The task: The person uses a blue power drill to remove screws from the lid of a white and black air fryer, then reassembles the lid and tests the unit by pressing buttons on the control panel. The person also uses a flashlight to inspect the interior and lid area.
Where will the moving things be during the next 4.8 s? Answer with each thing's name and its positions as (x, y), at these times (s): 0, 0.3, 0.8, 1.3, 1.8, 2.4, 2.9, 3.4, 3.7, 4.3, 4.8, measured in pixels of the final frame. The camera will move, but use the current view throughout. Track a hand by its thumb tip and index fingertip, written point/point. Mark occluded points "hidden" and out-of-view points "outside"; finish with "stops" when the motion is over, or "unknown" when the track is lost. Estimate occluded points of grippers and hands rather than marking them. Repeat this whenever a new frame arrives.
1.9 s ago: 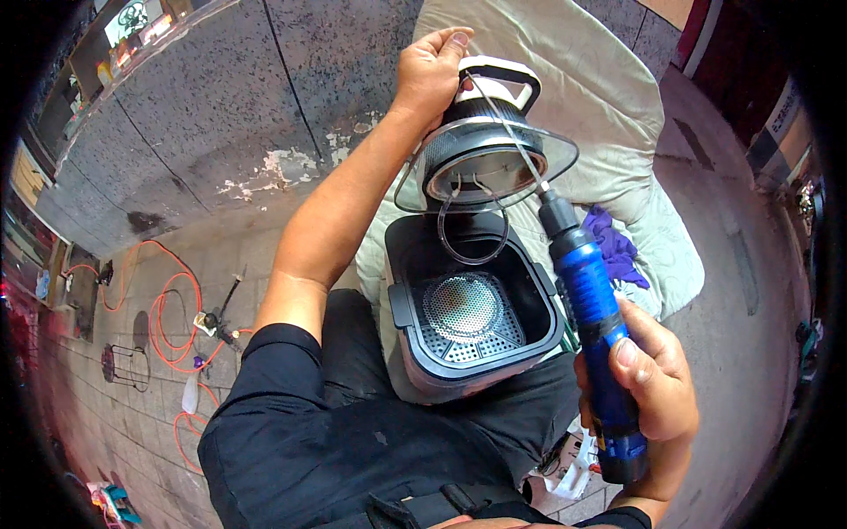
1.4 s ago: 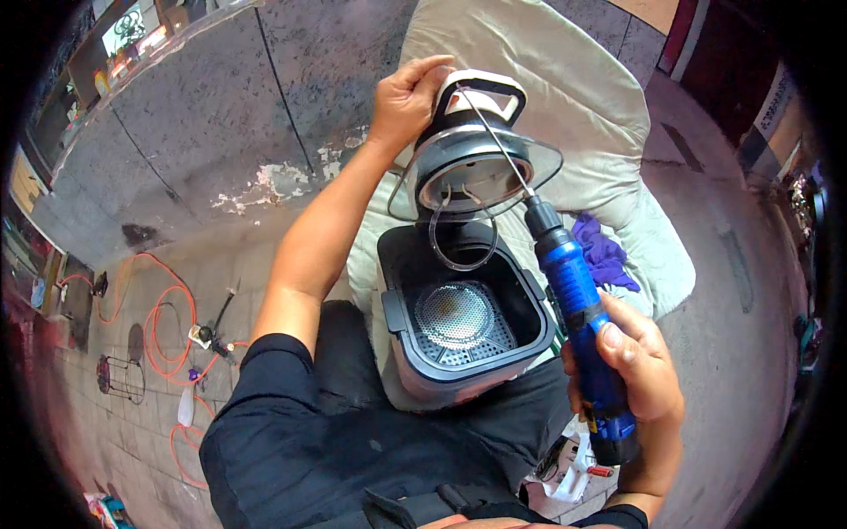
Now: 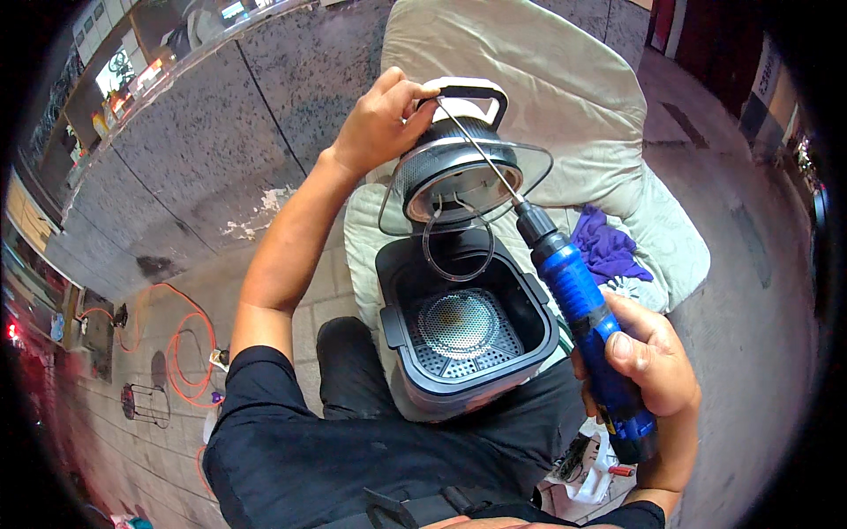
blue power drill: (584, 312) (606, 316) (620, 315) (604, 299) stops
air fryer lid with handle and glass cover: (461, 161) (457, 163) (447, 163) (437, 163) (436, 164) (448, 173) (429, 139) (463, 214) (475, 264) (477, 291) (472, 300)
left hand: (432, 106)/(433, 93) (429, 103)/(428, 92) (412, 92)/(414, 82) (402, 93)/(406, 82) (487, 53)/(486, 37) (534, 265)/(526, 262) (594, 249)/(596, 238) (500, 191)/(480, 161) (497, 281)/(473, 247) (499, 370)/(491, 349) (504, 395)/(487, 337)
right hand: (612, 340)/(574, 300) (634, 353)/(602, 300) (605, 329)/(631, 303) (566, 206)/(573, 184) (502, 200)/(494, 185) (507, 203)/(488, 192) (496, 207)/(488, 193) (516, 231)/(508, 217) (526, 265)/(520, 247) (558, 319)/(544, 302) (524, 378)/(512, 348)

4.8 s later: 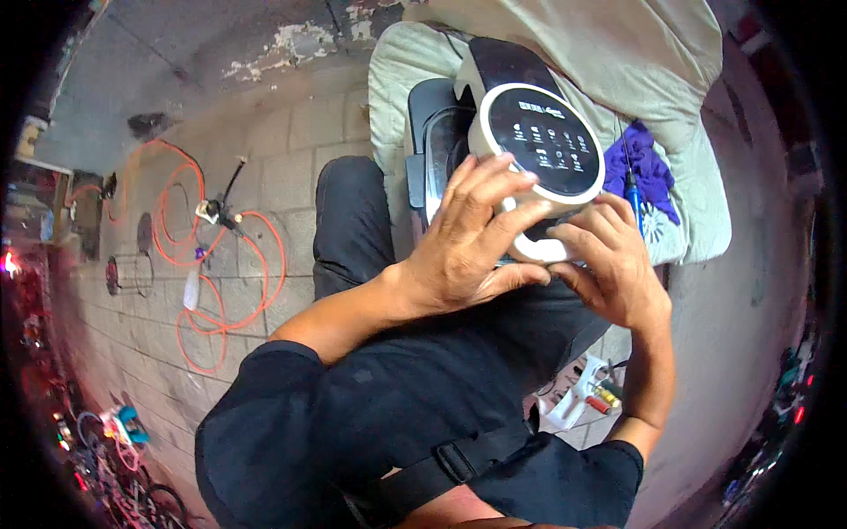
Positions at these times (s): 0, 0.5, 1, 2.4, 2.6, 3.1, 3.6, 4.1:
white and black air fryer body: (443, 172) (443, 172) (461, 203) (463, 189) (464, 192) (469, 202) (466, 199) (470, 195)
air fryer lid with handle and glass cover: (529, 156) (524, 154) (537, 161) (539, 161) (547, 165) (552, 177) (546, 176) (552, 163)
left hand: (538, 283)/(545, 202) (502, 227)/(485, 152) (511, 217)/(475, 118) (478, 100)/(463, 57) (495, 111)/(505, 60) (489, 119)/(508, 90) (473, 113)/(509, 86) (472, 99)/(507, 81)
right hand: (562, 269)/(560, 228) (561, 274)/(571, 233) (531, 251)/(553, 245) (535, 262)/(575, 272) (535, 270)/(571, 277) (610, 171)/(625, 174) (496, 72)/(538, 59) (514, 59)/(538, 58)

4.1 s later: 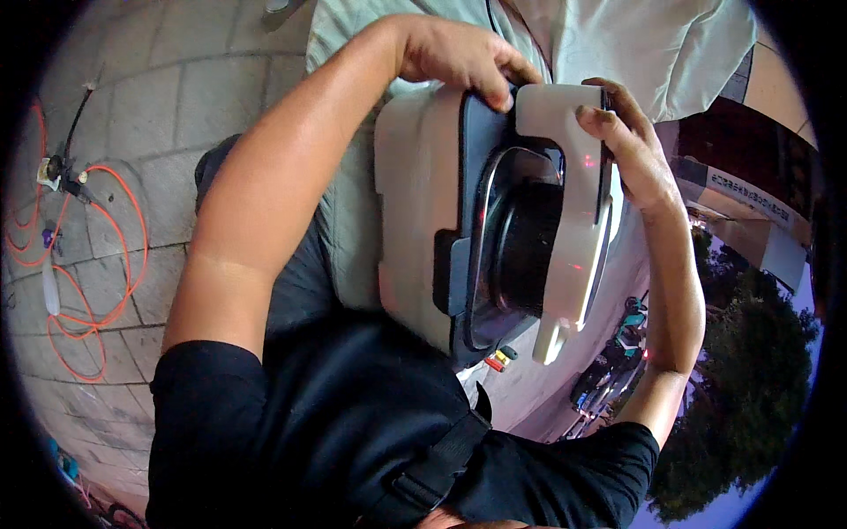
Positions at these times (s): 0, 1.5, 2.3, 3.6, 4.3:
white and black air fryer body: (447, 222) (461, 228) (444, 227) (438, 235) (469, 256)
air fryer lid with handle and glass cover: (562, 238) (571, 244) (542, 241) (554, 233) (602, 223)
left hand: (504, 114)/(536, 91) (523, 94)/(530, 111) (514, 83)/(513, 76) (497, 160)/(499, 74) (565, 112)/(541, 45)
right hand: (589, 110)/(585, 91) (598, 122)/(583, 97) (617, 141)/(630, 114) (539, 304)/(549, 311) (670, 268)/(661, 286)

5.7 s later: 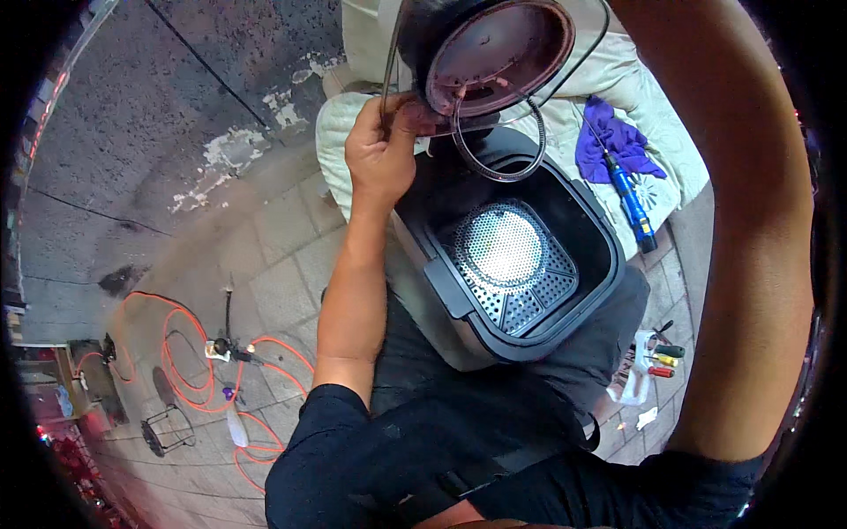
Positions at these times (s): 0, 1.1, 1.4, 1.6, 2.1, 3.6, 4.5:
air fryer lid with handle and glass cover: (492, 50) (493, 51) (490, 50) (497, 49) (493, 36) (488, 35) (444, 87)
left hand: (417, 107)/(419, 98) (458, 152)/(451, 134) (460, 151)/(449, 133) (456, 144)/(448, 132) (427, 134)/(429, 132) outside (169, 45)/(254, 73)
right hand: outside outside outside outside outside outside (563, 128)/(530, 106)

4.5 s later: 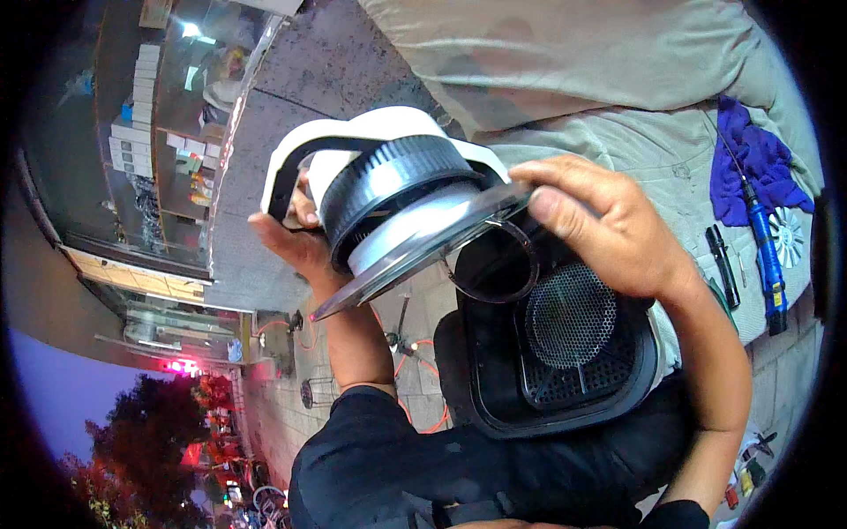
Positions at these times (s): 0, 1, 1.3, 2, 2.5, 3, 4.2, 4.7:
white and black air fryer body: (562, 331) (562, 331) (562, 331) (562, 331) (562, 331) (562, 331) (679, 285) (553, 299)
air fryer lid with handle and glass cover: (397, 205) (394, 181) (401, 155) (431, 123) (439, 115) (480, 111) (417, 135) (440, 122)
left hand: (246, 224)/(304, 211) (243, 170)/(291, 165) (269, 120)/(331, 100) (362, 88)/(418, 80) (401, 135)/(437, 122) (446, 174)/(456, 161) (488, 203)/(456, 180) (469, 188)/(469, 162)
right hand: (542, 207)/(524, 178) (495, 156)/(493, 145) (477, 103)/(475, 100) (493, 85)/(489, 86) (487, 80)/(501, 82) (517, 43)/(521, 49) (809, 234)/(810, 241) unknown

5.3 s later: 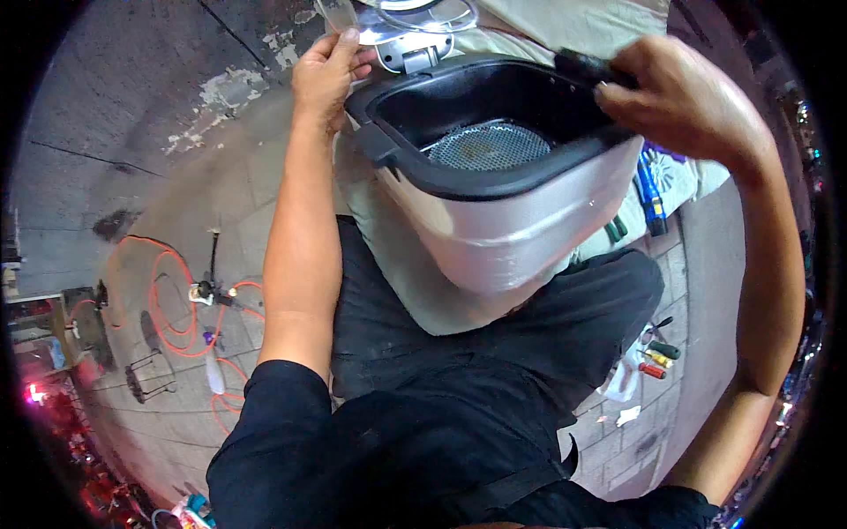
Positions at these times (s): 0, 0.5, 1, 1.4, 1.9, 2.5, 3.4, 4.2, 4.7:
air fryer lid with handle and glass cover: (404, 13) (365, 11) outside outside outside outside outside outside outside
small black flashlight: (593, 70) (551, 70) (584, 66) (584, 59) (589, 65) (541, 82) (572, 84) (433, 36) (333, 67)
left hand: (354, 31)/(361, 35) (318, 23)/(327, 36) (305, 25)/(323, 35) (297, 32)/(317, 44) (304, 29)/(324, 42) (322, 23)/(338, 33) (329, 21)/(342, 35) (378, 35)/(367, 26) (398, 31)/(395, 24)
right hand: (604, 84)/(643, 100) (599, 102)/(596, 99) (621, 95)/(611, 87) (616, 96)/(596, 81) (617, 89)/(605, 78) (576, 97)/(561, 72) (604, 101)/(598, 68) (486, 81)/(479, 44) (379, 101)/(346, 88)

